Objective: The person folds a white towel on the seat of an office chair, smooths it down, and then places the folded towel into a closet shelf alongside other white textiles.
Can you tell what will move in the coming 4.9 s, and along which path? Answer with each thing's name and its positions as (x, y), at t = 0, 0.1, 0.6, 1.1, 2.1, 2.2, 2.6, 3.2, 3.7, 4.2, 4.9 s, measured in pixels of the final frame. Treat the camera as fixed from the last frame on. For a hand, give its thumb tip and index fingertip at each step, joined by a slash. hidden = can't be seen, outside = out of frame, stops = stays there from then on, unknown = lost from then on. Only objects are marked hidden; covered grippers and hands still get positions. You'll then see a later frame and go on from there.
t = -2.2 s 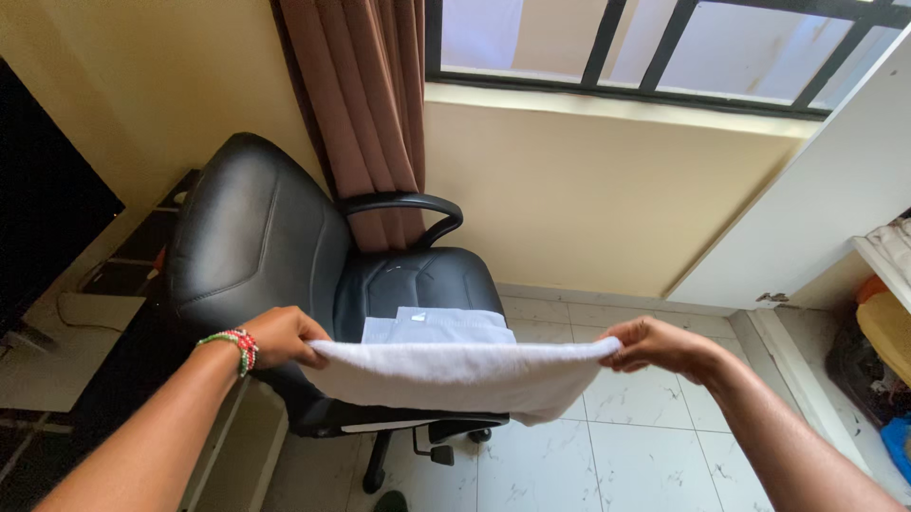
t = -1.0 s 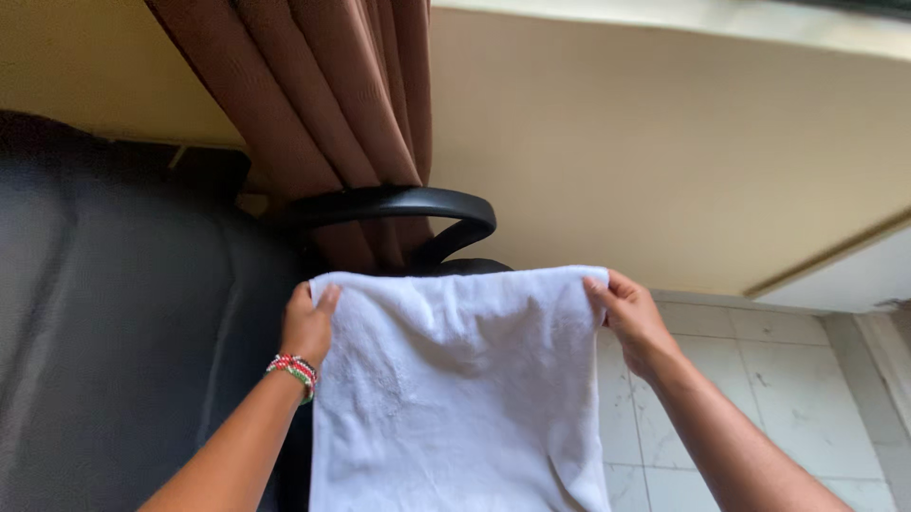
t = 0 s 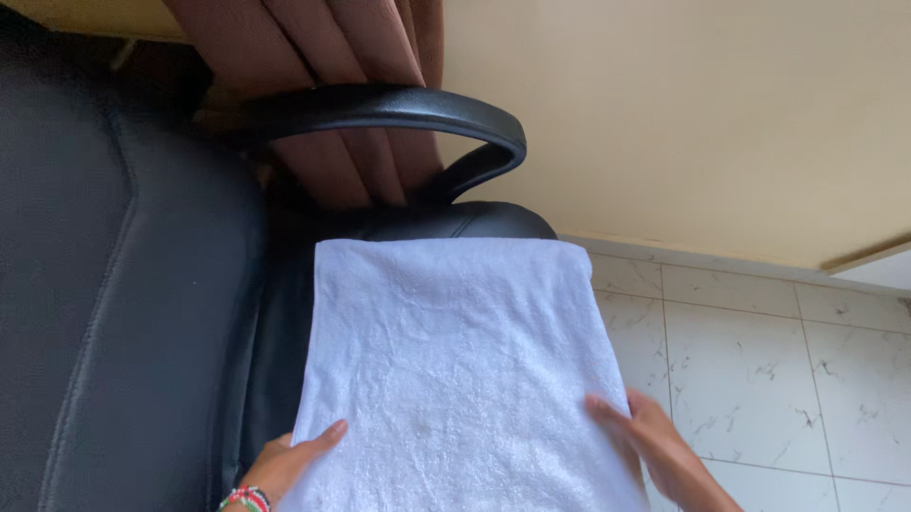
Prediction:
white towel: (458, 384) (462, 386) (502, 369) (499, 374) (486, 406) (505, 372) (554, 171) (435, 397) (460, 380) (457, 363) (460, 365)
left hand: (340, 427)/(309, 445) (341, 423)/(329, 409) (375, 395)/(359, 352) (403, 336)/(397, 329) (270, 262)/(238, 280) (246, 279)/(231, 163) outside (273, 501)/(249, 420) (327, 410)/(283, 425) (332, 361)/(343, 374) (397, 341)/(383, 293)
right hand: (583, 399)/(597, 399) (581, 417)/(597, 414) (620, 390)/(627, 388) (616, 371)/(624, 374) (735, 360)/(703, 357) (746, 351)/(748, 290) (887, 158)/(866, 91) outside/(602, 477) (590, 437)/(628, 425) (558, 381)/(595, 382) (523, 339)/(552, 308)

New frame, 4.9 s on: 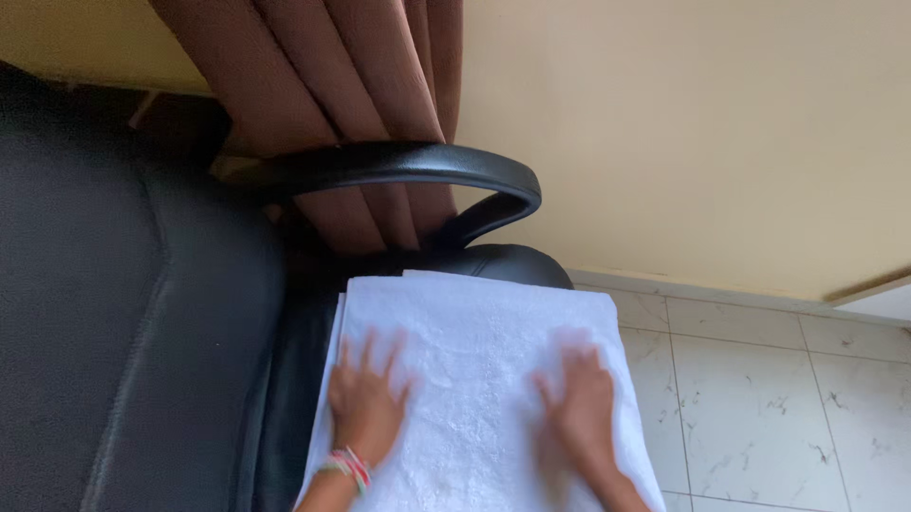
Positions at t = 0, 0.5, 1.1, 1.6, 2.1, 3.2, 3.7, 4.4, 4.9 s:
white towel: (477, 405) (483, 395) (497, 395) (511, 386) (509, 382) (467, 374) (461, 383) (490, 390) (486, 415)
left hand: (413, 382)/(399, 333) (393, 389)/(343, 356) (379, 364)/(357, 357) (443, 381)/(414, 351) (427, 352)/(373, 334) (449, 369)/(424, 317) (448, 298)/(443, 279) (490, 298)/(495, 286) (471, 376)/(460, 314)
right hand: (538, 378)/(565, 345) (555, 390)/(594, 350) (609, 352)/(626, 357) (594, 353)/(624, 342) (601, 349)/(619, 358) (487, 345)/(509, 299) (573, 313)/(572, 321) (615, 330)/(621, 316) (603, 400)/(617, 401)

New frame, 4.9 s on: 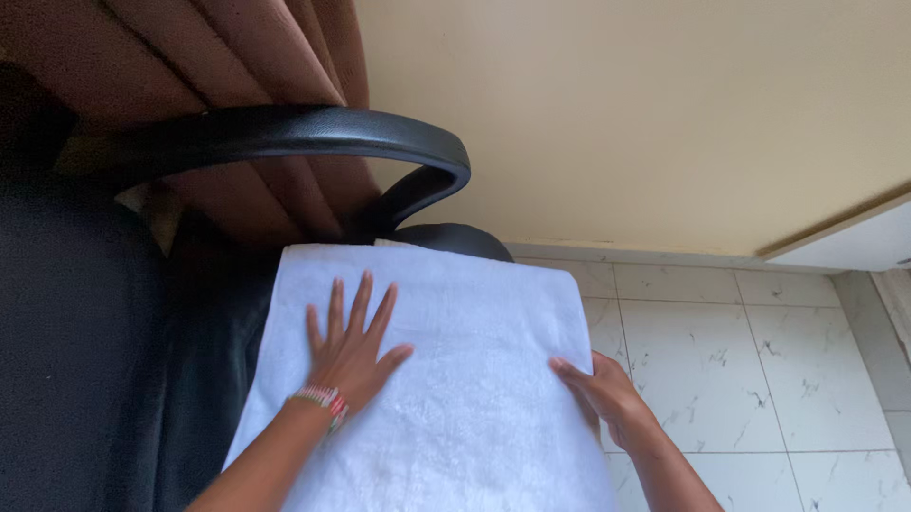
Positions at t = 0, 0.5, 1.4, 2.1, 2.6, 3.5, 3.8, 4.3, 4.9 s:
white towel: (427, 387) (435, 423) (435, 423) (435, 423) (435, 423) (428, 385) (430, 386) (373, 386) outside
left hand: (410, 349)/(395, 284) (416, 446)/(393, 370) outside/(449, 474) outside/(375, 418) (450, 410)/(439, 353) (337, 351)/(266, 320) (302, 352)/(270, 358) (279, 367)/(275, 381) (357, 368)/(319, 311)
right hand: (549, 360)/(565, 361) (477, 425)/(507, 358) (472, 472)/(478, 442) (475, 503)/(484, 422) (461, 403)/(468, 346) (546, 343)/(602, 310) (564, 349)/(586, 368) (509, 352)/(522, 337) (435, 352)/(454, 288)

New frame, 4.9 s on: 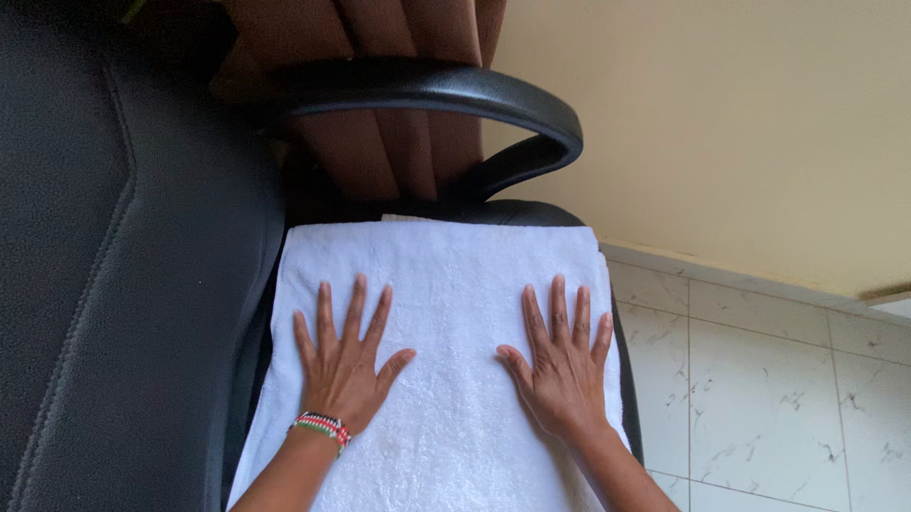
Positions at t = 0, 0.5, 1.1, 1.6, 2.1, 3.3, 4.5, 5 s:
left hand: (414, 351)/(387, 287) (456, 353)/(447, 264) outside unknown
right hand: (497, 351)/(528, 290) (514, 342)/(536, 265) outside unknown

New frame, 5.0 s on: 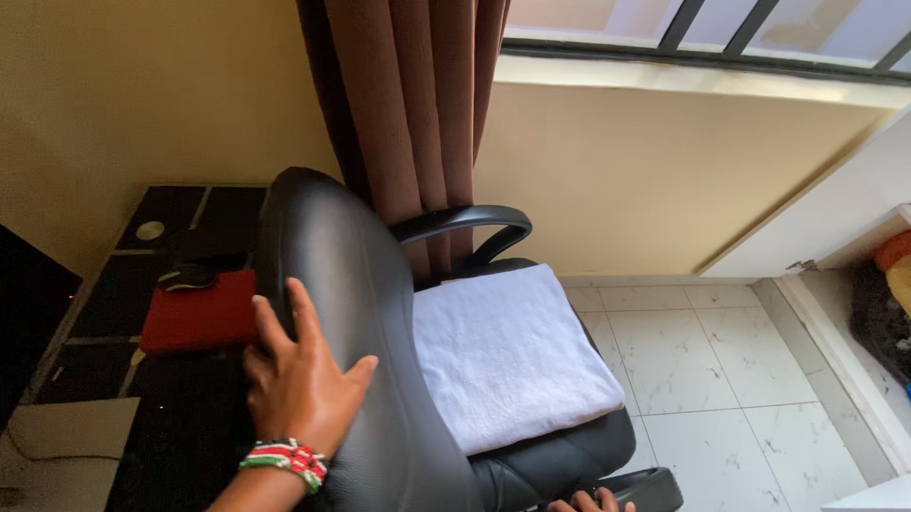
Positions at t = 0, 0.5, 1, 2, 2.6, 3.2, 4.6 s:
white towel: (512, 356) (512, 356) (512, 356) (512, 356) (609, 309) (631, 291) (628, 351)
black office chair: (406, 377) (467, 371) (525, 332) (450, 343) stops
left hand: (371, 363)/(289, 271) (441, 297)/(383, 220) (507, 266)/(478, 193) (550, 357)/(516, 316) (549, 352)/(499, 324) (531, 291)/(529, 271) (583, 412)/(597, 381)
right hand: (546, 504)/(552, 489) outside/(582, 463) (627, 472)/(638, 414) (639, 349)/(648, 305) (633, 339)/(644, 333) (645, 298)/(649, 298) (665, 418)/(639, 381)

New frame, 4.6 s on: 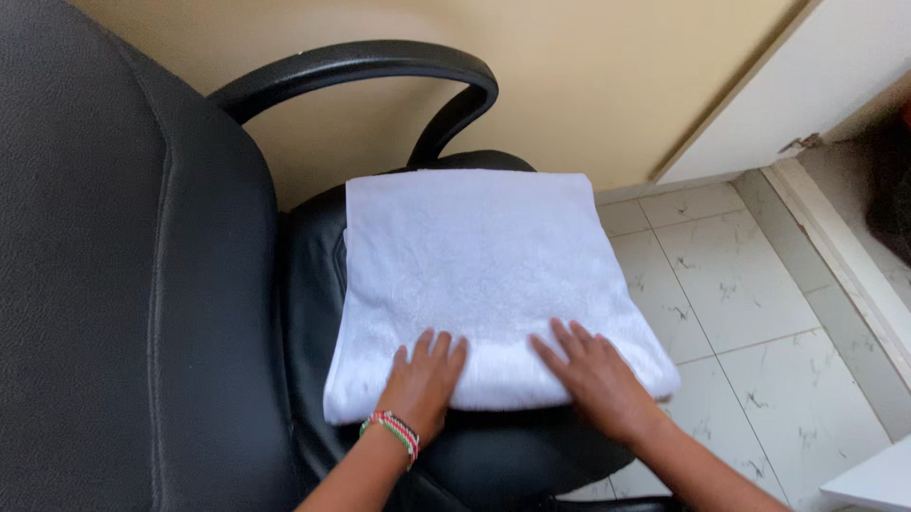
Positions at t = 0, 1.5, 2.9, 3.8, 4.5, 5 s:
white towel: (484, 292) (469, 256) (469, 256) (469, 256) (464, 249) (469, 256)
left hand: (438, 397)/(463, 343) (435, 258)/(411, 212) (441, 311)/(434, 264) (441, 223)/(429, 173) (412, 181)/(406, 147) (387, 254)/(407, 202)
right hand: (579, 390)/(533, 335) (478, 238)/(480, 192) (526, 303)/(523, 258) (487, 208)/(492, 164) (514, 190)/(504, 149) (569, 237)/(535, 197)

